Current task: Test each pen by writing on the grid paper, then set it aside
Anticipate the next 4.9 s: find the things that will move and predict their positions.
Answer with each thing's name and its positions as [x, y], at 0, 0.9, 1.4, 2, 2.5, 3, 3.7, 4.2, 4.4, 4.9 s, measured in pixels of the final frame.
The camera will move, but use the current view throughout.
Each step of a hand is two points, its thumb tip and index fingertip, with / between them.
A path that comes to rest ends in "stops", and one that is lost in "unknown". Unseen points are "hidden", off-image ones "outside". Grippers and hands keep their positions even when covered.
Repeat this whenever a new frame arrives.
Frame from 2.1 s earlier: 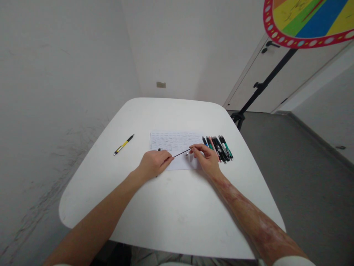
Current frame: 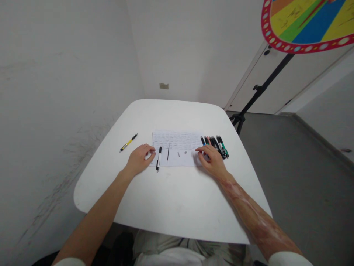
thin black ink refill: [168, 152] [168, 152] [168, 155] [172, 148] [171, 152] [176, 152] [177, 152] [177, 154] [178, 153] [179, 152]
small pen spring: [179, 154] [179, 154] [178, 154] [178, 154] [183, 149] [183, 150] [183, 150] [183, 152] hidden hidden
left hand: [154, 153]/[155, 152] [155, 153]/[155, 153] [171, 151]/[166, 152] [172, 151]/[169, 151] [168, 152]/[169, 152] [172, 154]/[173, 154] [172, 154]/[174, 154] [176, 154]/[178, 154] [175, 154]/[176, 154] [167, 148]/[161, 150]
right hand: [200, 154]/[195, 153] [195, 156]/[192, 154] [180, 157]/[178, 154] [180, 157]/[179, 156] [185, 149]/[188, 147] [185, 151]/[188, 149] [185, 150]/[187, 149] [182, 154]/[184, 152] [185, 152]/[186, 152] [189, 150]/[190, 150]

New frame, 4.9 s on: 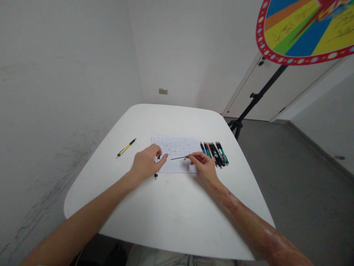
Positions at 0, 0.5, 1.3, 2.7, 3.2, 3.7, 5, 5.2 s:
white pen with black grip: [156, 175] [162, 162] [165, 164] [173, 163] [171, 161] [171, 160] [175, 163] [176, 164]
thin black ink refill: [179, 158] [186, 154] [187, 156] hidden hidden hidden hidden hidden
left hand: [166, 154]/[160, 156] [160, 163]/[159, 164] [164, 165]/[163, 164] [171, 165]/[169, 164] [168, 163]/[166, 163] [168, 162]/[167, 162] [172, 165]/[171, 164] [172, 166]/[171, 165]
right hand: [189, 156]/[190, 157] [196, 152]/[197, 154] [199, 153]/[199, 155] [185, 161]/[184, 162] [184, 161]/[185, 155] [187, 160]/[185, 158] [185, 163]/[185, 162] [186, 162]/[187, 168]

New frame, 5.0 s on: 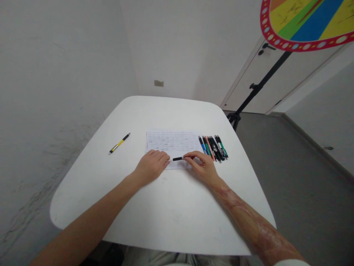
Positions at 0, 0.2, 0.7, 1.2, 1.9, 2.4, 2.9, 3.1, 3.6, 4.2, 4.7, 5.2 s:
white pen with black grip: [173, 160] [174, 160] [176, 162] [176, 162] [180, 157] [173, 160] [209, 138] [211, 140] [213, 142] [213, 143] [213, 141] [198, 145]
grid paper sheet: [174, 149] [174, 149] [174, 149] [174, 149] [174, 149] [174, 149] [174, 149] [174, 149] [174, 149] [171, 150] [167, 151] [166, 150]
left hand: [169, 161]/[168, 159] [170, 162]/[169, 161] [172, 163]/[170, 162] [172, 163]/[170, 162] [169, 160]/[169, 157] [169, 161]/[168, 159] [164, 158]/[163, 154] [164, 159]/[163, 154] [167, 165]/[169, 157] [165, 176]/[170, 162] [165, 172]/[165, 162] [174, 167]/[177, 157]
right hand: [185, 158]/[184, 158] [185, 158]/[187, 164] [186, 158]/[190, 167] [185, 159]/[191, 167] [193, 152]/[196, 163] [180, 163]/[173, 158] [222, 123]/[211, 143] [223, 126]/[213, 145] [225, 129]/[216, 148] [222, 130]/[215, 147] [226, 126]/[215, 143] [202, 135]/[188, 143]

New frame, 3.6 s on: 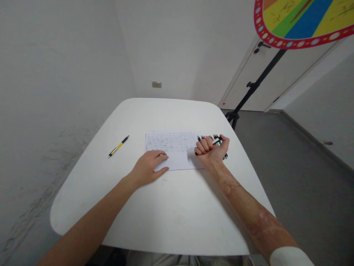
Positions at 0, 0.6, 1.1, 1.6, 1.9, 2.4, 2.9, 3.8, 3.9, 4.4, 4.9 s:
white pen with black grip: [212, 143] [212, 143] [212, 141] [197, 146] [198, 149] [198, 151] stops
grid paper sheet: [173, 150] [170, 152] [167, 152] [165, 151] stops
left hand: [167, 167]/[169, 159] [165, 178]/[170, 164] [166, 174]/[165, 164] [174, 169]/[177, 159] [175, 168]/[180, 162] stops
right hand: [223, 129]/[215, 148] [220, 130]/[214, 147] [224, 126]/[214, 144] [201, 136]/[187, 144] [188, 144]/[186, 147] [188, 149]/[192, 153] [186, 149]/[191, 153] [189, 149]/[193, 153] stops

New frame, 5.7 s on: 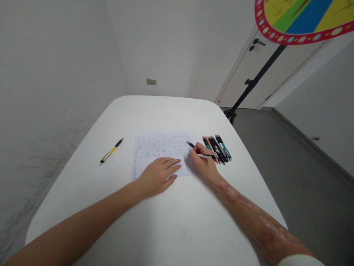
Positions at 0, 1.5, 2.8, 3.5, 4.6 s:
white pen with black grip: [202, 155] [216, 152] hidden hidden hidden
yellow pen with black grip: [112, 151] [112, 151] [112, 151] [119, 150] [173, 162]
blue pen with black grip: [190, 144] [200, 151] hidden [209, 151] [209, 151]
left hand: [176, 176]/[183, 168] [175, 176]/[183, 168] [175, 173]/[178, 165] [120, 150]/[120, 151] [169, 161]/[169, 165]
right hand: [191, 152]/[196, 157] [213, 159]/[209, 139] [196, 151]/[194, 147] [187, 163]/[184, 159] [185, 158]/[188, 167]

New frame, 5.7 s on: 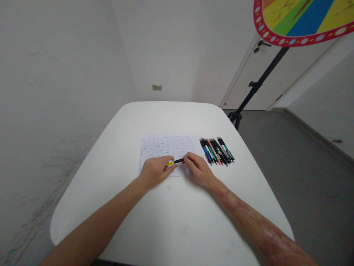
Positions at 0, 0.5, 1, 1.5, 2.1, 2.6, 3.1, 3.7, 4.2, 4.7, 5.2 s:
yellow pen with black grip: [174, 163] [172, 164] [171, 162] [168, 159] [168, 160] [170, 164] [161, 161] [154, 171] [156, 159] stops
thin black ink refill: hidden hidden hidden hidden hidden hidden [188, 153] [184, 157] [180, 160] [168, 159] [162, 156]
left hand: [176, 165]/[173, 161] [175, 165]/[173, 161] [174, 163]/[172, 163] [171, 160]/[170, 159] [172, 161]/[170, 160] [175, 166]/[172, 165] [165, 159]/[161, 164] [160, 157]/[154, 166] [169, 164]/[168, 166] [164, 168]/[161, 173] [164, 166]/[161, 173]
right hand: [185, 158]/[185, 165] [183, 160]/[182, 165] [188, 157]/[184, 159] [191, 155]/[184, 152] [186, 162]/[182, 157] [185, 161]/[183, 161] [200, 150]/[199, 155] [195, 153]/[196, 158] [192, 155]/[191, 159] [186, 160]/[184, 162] [180, 165]/[180, 167]

